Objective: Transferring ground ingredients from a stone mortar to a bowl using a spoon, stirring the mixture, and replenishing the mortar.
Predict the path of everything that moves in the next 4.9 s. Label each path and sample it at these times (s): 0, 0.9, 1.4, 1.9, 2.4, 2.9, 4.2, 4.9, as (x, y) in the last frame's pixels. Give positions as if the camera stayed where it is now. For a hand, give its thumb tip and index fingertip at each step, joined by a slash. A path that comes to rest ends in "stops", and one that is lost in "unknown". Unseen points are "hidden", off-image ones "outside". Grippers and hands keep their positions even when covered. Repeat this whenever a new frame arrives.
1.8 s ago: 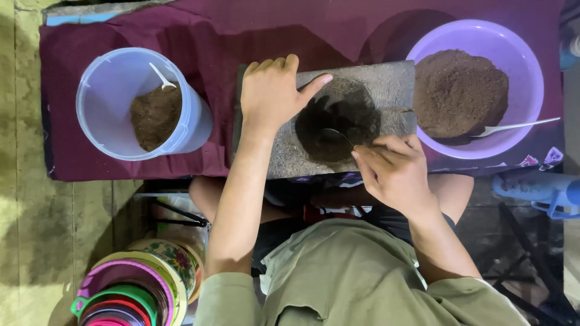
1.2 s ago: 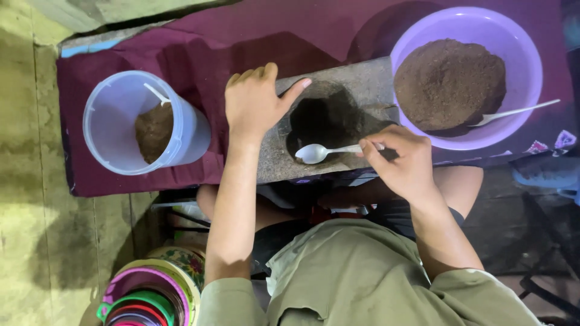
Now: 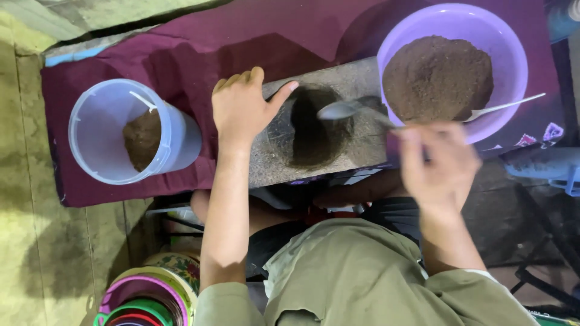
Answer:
metal spoon: (361, 110) (320, 129) (318, 143) (330, 122) (315, 147) (321, 156) (327, 122) (311, 128)
rectangular stone mortar: (314, 123) (304, 124) (302, 123) (304, 124) (302, 125) (302, 124) (310, 124) (299, 125)
left hand: (295, 82)/(255, 94) (296, 82)/(257, 85) (294, 82)/(257, 88) (294, 82)/(256, 88) (294, 81)/(257, 84) (294, 87)/(261, 83) (296, 89)/(258, 90) (293, 87)/(258, 86)
right hand: (409, 128)/(403, 128) (347, 131)/(347, 134) (335, 150)/(334, 156) (360, 117)/(357, 120) (332, 150)/(348, 167) (343, 155)/(341, 160) (340, 137)/(341, 140) (325, 138)/(335, 144)

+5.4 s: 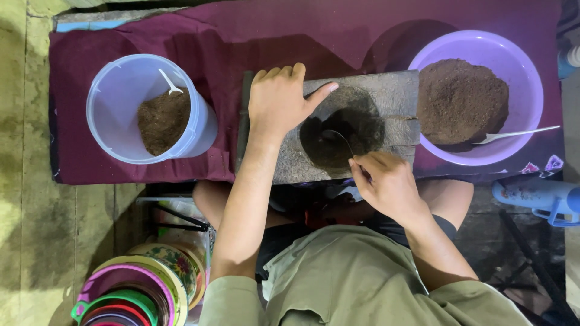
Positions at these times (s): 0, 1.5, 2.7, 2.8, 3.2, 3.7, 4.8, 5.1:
metal spoon: (344, 142) (486, 113) (351, 132) (351, 122) (348, 148) (348, 156) (341, 162) (343, 162)
left hand: (334, 90)/(298, 82) (332, 86)/(291, 94) (334, 87)/(293, 87) stops
right hand: (355, 161)/(356, 168) (523, 134)/(520, 143) (361, 142)/(366, 146) (360, 136)/(368, 141) (367, 157)/(370, 161) (378, 152)/(381, 164) (361, 171)/(366, 187) (375, 165)/(374, 172)

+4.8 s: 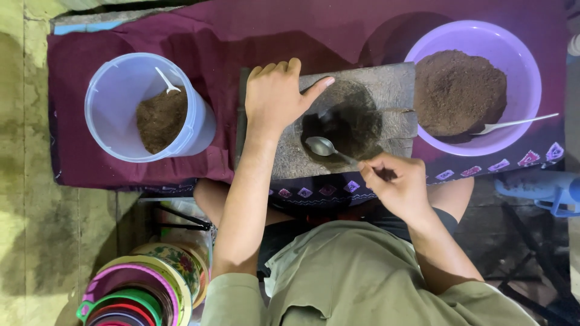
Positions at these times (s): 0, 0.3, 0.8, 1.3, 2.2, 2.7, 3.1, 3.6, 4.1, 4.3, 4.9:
metal spoon: (341, 155) (342, 155) (485, 103) (471, 111) (505, 102) (339, 110) (349, 127) (360, 135) (366, 135) (371, 137) (495, 84)
right hand: (361, 164)/(367, 179) (375, 157)/(374, 164) (523, 127)/(527, 133) (487, 125)/(490, 127) (556, 119)/(543, 110) (374, 123)/(353, 108) (389, 139)/(366, 122) (405, 140)/(376, 133) (391, 120)/(379, 124) (395, 112)/(382, 118) (532, 94)/(521, 89)

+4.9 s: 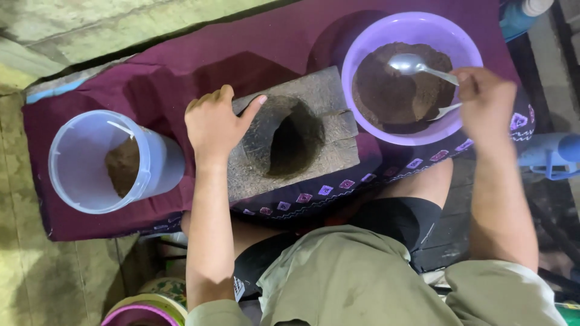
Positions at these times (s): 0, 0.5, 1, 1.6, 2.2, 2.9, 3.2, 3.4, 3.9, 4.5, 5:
metal spoon: (430, 71) (323, 113) (291, 141) (284, 163) (304, 158) (443, 81) (413, 99) (415, 93) (415, 81) (402, 99) (411, 91)
right hand: (464, 74)/(454, 71) (363, 130)/(345, 121) (309, 156)/(305, 157) (297, 169)/(300, 169) (334, 143)/(327, 153) (467, 104)/(458, 95) (419, 114)/(422, 106) (429, 109)/(426, 112) (425, 99)/(425, 93) (407, 112)/(408, 109) (415, 114)/(411, 106)

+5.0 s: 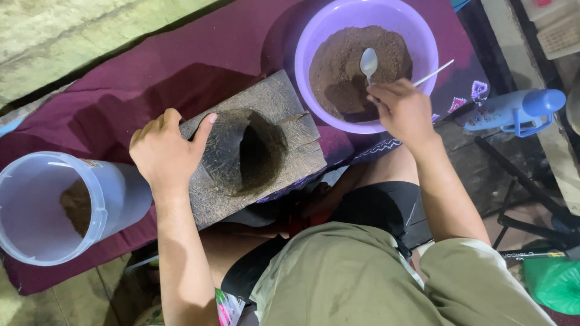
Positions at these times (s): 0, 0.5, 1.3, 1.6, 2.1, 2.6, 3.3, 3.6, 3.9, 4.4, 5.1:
metal spoon: (369, 79) (356, 78) (373, 63) (376, 70) (384, 78) (398, 67) (375, 84) (377, 82) (378, 88) (389, 76) (359, 98)
right hand: (377, 101)/(371, 94) (362, 99)/(359, 95) (381, 84)/(375, 82) (387, 86)/(379, 84) (391, 92)/(388, 92) (399, 88)/(397, 87) (380, 101)/(376, 102) (383, 104)/(378, 104) (383, 103)/(381, 103) (393, 109)/(385, 103) (371, 110)/(361, 110)

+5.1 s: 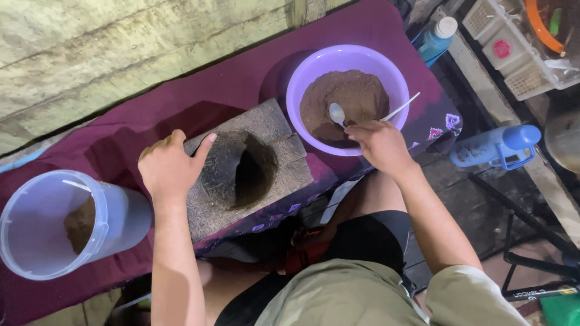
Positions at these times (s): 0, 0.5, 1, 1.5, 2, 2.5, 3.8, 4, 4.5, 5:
metal spoon: (343, 125) (337, 122) (335, 113) (336, 102) (345, 101) (367, 86) (378, 88) (382, 96) (380, 94) (370, 93)
rectangular stone mortar: (238, 170) (237, 169) (239, 169) (239, 168) (238, 168) (229, 156) stops
left hand: (216, 137)/(182, 147) (215, 136)/(181, 145) (216, 136)/(182, 145) (217, 136)/(183, 145) (217, 134)/(183, 144) (212, 125)/(182, 132) (216, 124)/(183, 137) stops
right hand: (355, 136)/(346, 136) (353, 131)/(344, 132) (350, 125)/(340, 126) (348, 113)/(340, 113) (350, 109)/(346, 110) (377, 105)/(369, 104) (394, 93)/(392, 100) (398, 92)/(391, 95) (407, 96)/(391, 96) (371, 97)/(377, 100)

